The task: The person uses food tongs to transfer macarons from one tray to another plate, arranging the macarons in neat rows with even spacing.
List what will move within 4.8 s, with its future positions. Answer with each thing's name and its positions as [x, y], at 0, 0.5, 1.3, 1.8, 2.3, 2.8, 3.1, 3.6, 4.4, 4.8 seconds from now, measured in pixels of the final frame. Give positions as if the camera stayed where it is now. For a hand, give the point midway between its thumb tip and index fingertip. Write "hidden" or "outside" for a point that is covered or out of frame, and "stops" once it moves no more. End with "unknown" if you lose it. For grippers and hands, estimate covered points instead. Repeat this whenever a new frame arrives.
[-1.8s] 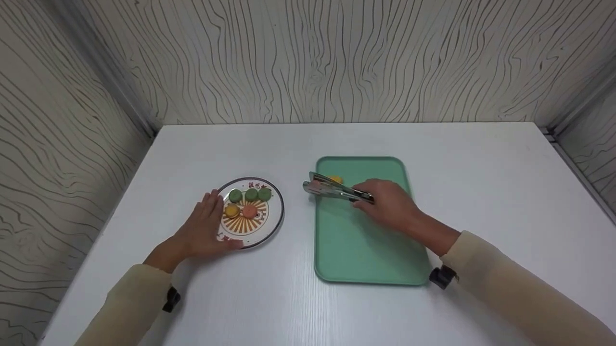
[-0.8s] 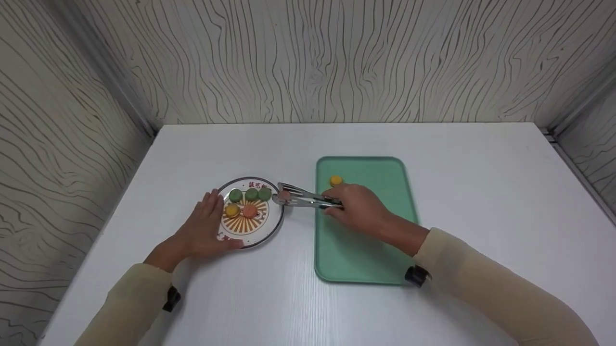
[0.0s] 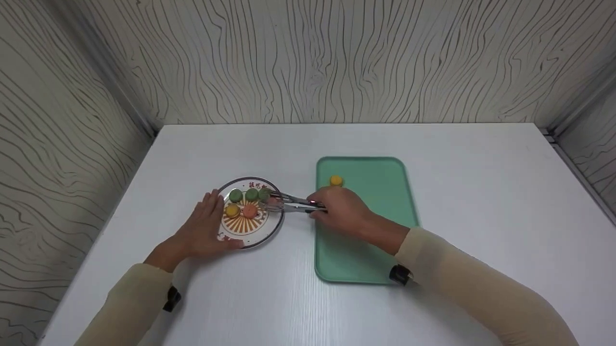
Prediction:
metal food tongs: [295, 204] [293, 204] [293, 205] [297, 205] [311, 197] [322, 191] [329, 188] [342, 185] [355, 182] [357, 185]
right hand: [317, 220] [316, 222] [315, 223] [319, 222] [329, 212] [342, 207] [348, 204] [361, 200] [374, 197] [377, 200]

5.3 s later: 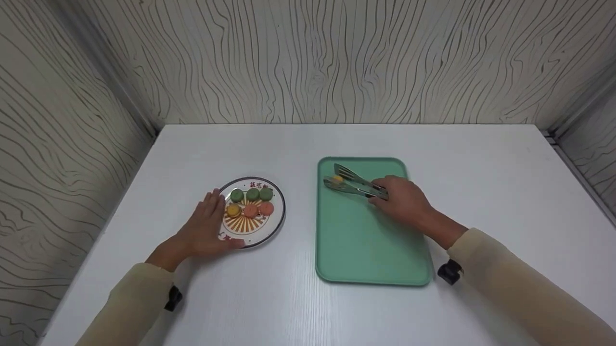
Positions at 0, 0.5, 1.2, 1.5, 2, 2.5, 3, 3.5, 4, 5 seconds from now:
yellow macaron: [338, 180] [338, 180] [339, 178] [337, 178] [336, 179] [334, 178] [332, 179] [332, 178] [333, 178] [324, 177]

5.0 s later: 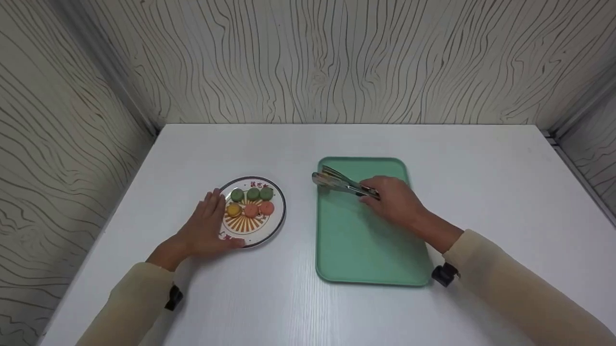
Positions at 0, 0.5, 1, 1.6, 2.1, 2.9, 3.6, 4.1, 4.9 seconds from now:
metal food tongs: [347, 185] [330, 193] [310, 203] [287, 213] [272, 218] [258, 222] [256, 225] [264, 224] [261, 225]
yellow macaron: [324, 177] [305, 186] [285, 198] [261, 208] [246, 215] [236, 220] [234, 224] [235, 224] [230, 224]
right hand: [366, 201] [349, 211] [331, 219] [310, 228] [294, 233] [281, 234] [281, 238] [289, 239] [288, 240]

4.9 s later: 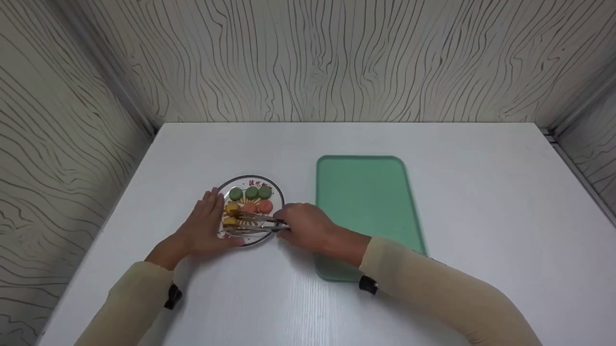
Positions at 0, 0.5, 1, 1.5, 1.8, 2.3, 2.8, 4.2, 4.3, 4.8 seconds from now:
metal food tongs: [260, 224] [273, 217] [300, 209] [333, 199] [355, 194] [392, 184] [433, 182] [499, 194] stops
right hand: [287, 239] [295, 231] [322, 223] [353, 217] [374, 210] [413, 202] [453, 200] [513, 216] [514, 217] [514, 222]

